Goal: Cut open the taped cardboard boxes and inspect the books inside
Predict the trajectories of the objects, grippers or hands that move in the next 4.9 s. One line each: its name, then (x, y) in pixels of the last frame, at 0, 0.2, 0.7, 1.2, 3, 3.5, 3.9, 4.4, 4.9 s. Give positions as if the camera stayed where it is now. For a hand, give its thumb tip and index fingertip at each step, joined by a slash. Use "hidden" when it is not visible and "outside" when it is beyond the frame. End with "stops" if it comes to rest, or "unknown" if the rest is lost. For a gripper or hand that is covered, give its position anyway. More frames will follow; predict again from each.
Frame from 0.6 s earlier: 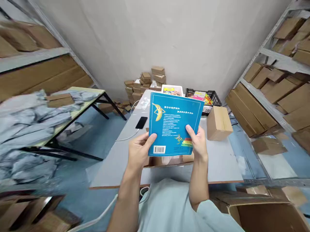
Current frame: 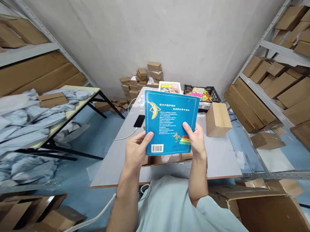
blue picture book with a banana: (171, 123) (170, 123) (170, 123) (170, 122) (168, 118) (190, 124) (180, 134) (184, 133) (193, 135)
left hand: (154, 132)/(155, 133) (155, 131)/(155, 133) (155, 132)/(156, 134) (155, 133)/(155, 134) (159, 131)/(158, 133) (186, 140)/(187, 133) (166, 127)/(164, 133) (175, 128)/(171, 121) (186, 137)/(185, 131)
right hand: (183, 122)/(181, 118) (184, 122)/(181, 118) (184, 122)/(181, 119) (183, 122)/(181, 118) (176, 117)/(174, 120) (186, 116)/(182, 120) (190, 130)/(193, 131) (193, 129)/(192, 132) (202, 140)/(202, 132)

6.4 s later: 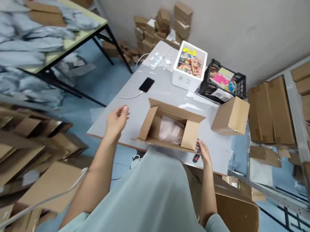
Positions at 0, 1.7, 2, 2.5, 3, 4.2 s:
opened cardboard box with packing wrap: (170, 128) outside outside outside hidden hidden
left hand: (132, 106)/(132, 108) outside outside (70, 168)/(77, 156) (168, 153)/(172, 147) outside
right hand: (198, 139)/(195, 139) outside/(18, 185) (6, 205)/(30, 187) (125, 160)/(137, 152) (196, 161)/(197, 157) outside

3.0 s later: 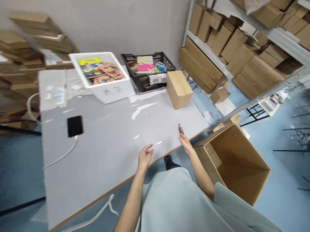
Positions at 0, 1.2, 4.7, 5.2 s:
long taped cardboard box: hidden (296, 178) (231, 116) (237, 118)
left hand: (153, 152)/(153, 146) outside (233, 121)/(230, 122) (239, 124)/(235, 124)
right hand: (176, 135)/(178, 133) outside unknown

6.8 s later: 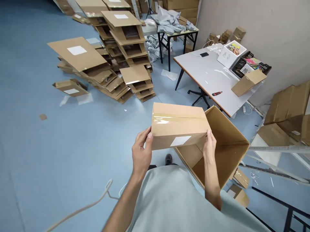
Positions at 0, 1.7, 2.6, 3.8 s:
long taped cardboard box: (179, 126) (203, 52) (192, 63) hidden
left hand: (152, 133)/(153, 128) (195, 72)/(195, 70) (157, 126)/(158, 126) outside
right hand: (209, 130)/(204, 127) (208, 59)/(210, 61) (150, 132)/(154, 139) outside

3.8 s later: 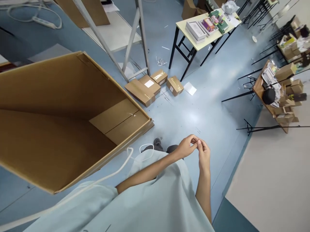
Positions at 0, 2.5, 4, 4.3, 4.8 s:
taped cardboard box with white label: (150, 84) (145, 81) (108, 143) outside hidden
left hand: (199, 143)/(198, 143) (151, 91)/(145, 94) (132, 171)/(107, 177) outside unknown
right hand: (198, 140)/(194, 138) (156, 84)/(156, 85) (139, 102)/(131, 109) (83, 159)/(85, 158) outside

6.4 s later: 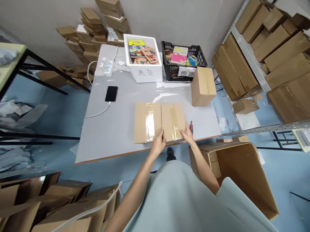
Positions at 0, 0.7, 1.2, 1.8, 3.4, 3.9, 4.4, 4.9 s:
wide taped cardboard box: (230, 143) (230, 143) (230, 143) (230, 143) (230, 143) (229, 144) (242, 150) (297, 170)
left hand: (166, 137)/(165, 128) (186, 192)/(191, 183) outside outside (274, 169)/(270, 165) (228, 155)/(223, 154) (239, 157)/(237, 159) (292, 170)/(281, 167)
right hand: (179, 128)/(181, 121) (194, 191)/(198, 173) outside outside (276, 170)/(269, 168) (234, 154)/(232, 153) (246, 153)/(243, 152) (296, 161)/(286, 154)

